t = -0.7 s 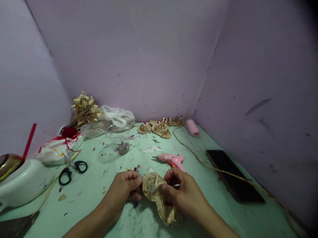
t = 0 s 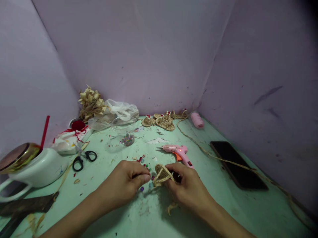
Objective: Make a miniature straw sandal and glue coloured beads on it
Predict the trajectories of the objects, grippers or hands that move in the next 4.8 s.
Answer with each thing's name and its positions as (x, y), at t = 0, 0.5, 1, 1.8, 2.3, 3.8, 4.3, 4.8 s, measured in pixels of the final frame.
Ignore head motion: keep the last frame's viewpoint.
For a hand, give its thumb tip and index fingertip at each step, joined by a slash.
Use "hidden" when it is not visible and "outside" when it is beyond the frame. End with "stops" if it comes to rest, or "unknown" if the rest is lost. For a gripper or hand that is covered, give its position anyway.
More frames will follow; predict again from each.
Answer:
miniature woven straw sandal: (164, 181) (164, 186) (167, 191) (167, 191) (166, 189) (169, 191) stops
small red bead: hidden (148, 167) (153, 173) (163, 182) (170, 163) (162, 167) stops
left hand: (150, 175)/(149, 186) (150, 165)/(149, 173) (156, 170)/(156, 182) (166, 175)/(155, 197) (154, 184)/(150, 177) (157, 184)/(156, 184) stops
right hand: (166, 176)/(159, 170) (164, 181)/(159, 168) (167, 169)/(161, 168) (161, 184)/(159, 184) (168, 165)/(170, 164) (164, 169)/(161, 166) (164, 168)/(160, 167) (164, 167)/(160, 170)

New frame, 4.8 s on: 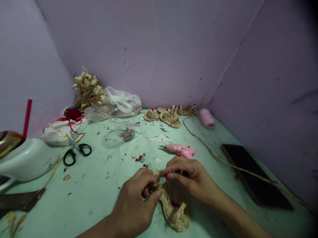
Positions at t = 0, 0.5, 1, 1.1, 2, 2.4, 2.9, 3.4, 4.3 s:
pink hot glue gun: (183, 151) (183, 151) (183, 151) (183, 151) (184, 154) (189, 149) (200, 156) (197, 156) (179, 150)
left hand: (156, 191)/(156, 192) (157, 190)/(156, 191) (156, 190)/(156, 191) (157, 191)/(156, 191) (141, 169)/(143, 164) (129, 153)/(132, 153) (135, 156)/(138, 156) (137, 157)/(141, 159) (141, 164)/(145, 167)
right hand: (168, 173)/(164, 177) (169, 173)/(163, 177) (171, 170)/(164, 166) (171, 171)/(165, 170) (186, 163)/(193, 170) (190, 156)/(195, 161) (199, 170)/(199, 166) (196, 169)/(197, 169) (158, 156)/(156, 154)

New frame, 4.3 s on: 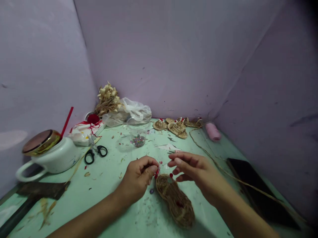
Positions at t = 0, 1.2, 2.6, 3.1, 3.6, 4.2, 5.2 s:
small red bead: (158, 169) (164, 167) (166, 173) (166, 174) (166, 175) (157, 165) (163, 178)
left hand: (156, 167)/(159, 170) (163, 171)/(162, 168) (165, 175)/(163, 170) (166, 179)/(165, 175) (170, 180)/(167, 179) (158, 167)/(155, 169) (168, 174)/(163, 186)
right hand: (174, 160)/(169, 160) (166, 168)/(166, 163) (169, 172)/(167, 169) (170, 174)/(168, 172) (168, 178)/(165, 175) (193, 154)/(190, 154) (168, 183)/(161, 181)

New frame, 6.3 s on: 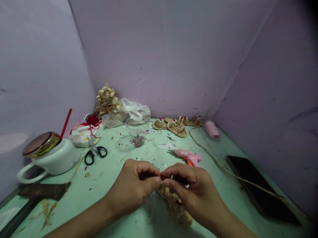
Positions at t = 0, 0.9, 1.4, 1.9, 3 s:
small red bead: (162, 177) (164, 178) (188, 160) (187, 172) hidden
left hand: (163, 180)/(164, 184) (159, 181)/(160, 187) (138, 160)/(144, 160) (152, 161)/(150, 168) (166, 188)/(166, 192)
right hand: (165, 180)/(160, 181) (163, 177)/(160, 176) (185, 160)/(184, 156) (187, 175)/(184, 172) (199, 164)/(199, 163)

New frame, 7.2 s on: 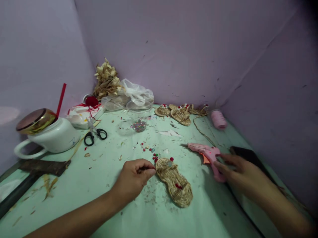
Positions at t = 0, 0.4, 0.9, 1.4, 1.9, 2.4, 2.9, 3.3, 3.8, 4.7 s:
small red bead: hidden (163, 179) (187, 177) (191, 176) (196, 176) (185, 174) (177, 176) stops
left hand: (156, 171)/(156, 174) (167, 179)/(164, 186) (164, 166)/(162, 171) (172, 174)/(166, 190) (158, 164)/(165, 161) (164, 179)/(165, 178) (170, 179)/(169, 182) (170, 181)/(169, 184) stops
right hand: (214, 160)/(215, 156) (178, 187)/(169, 181) (184, 182)/(181, 176) (193, 175)/(185, 177) (197, 179)/(191, 172) (184, 177)/(183, 175) (177, 178)/(176, 178) (175, 180)/(176, 180) (176, 182)/(177, 183) (180, 184)/(176, 180)

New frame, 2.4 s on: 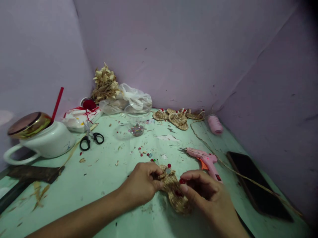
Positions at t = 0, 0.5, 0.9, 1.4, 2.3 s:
small red bead: (182, 181) (174, 183) stops
left hand: (161, 186)/(161, 185) (167, 186)/(166, 189) (167, 188)/(166, 192) stops
right hand: (181, 184)/(180, 181) (174, 185)/(173, 185) (172, 187)/(173, 188) (173, 190)/(174, 190) (177, 192)/(173, 187)

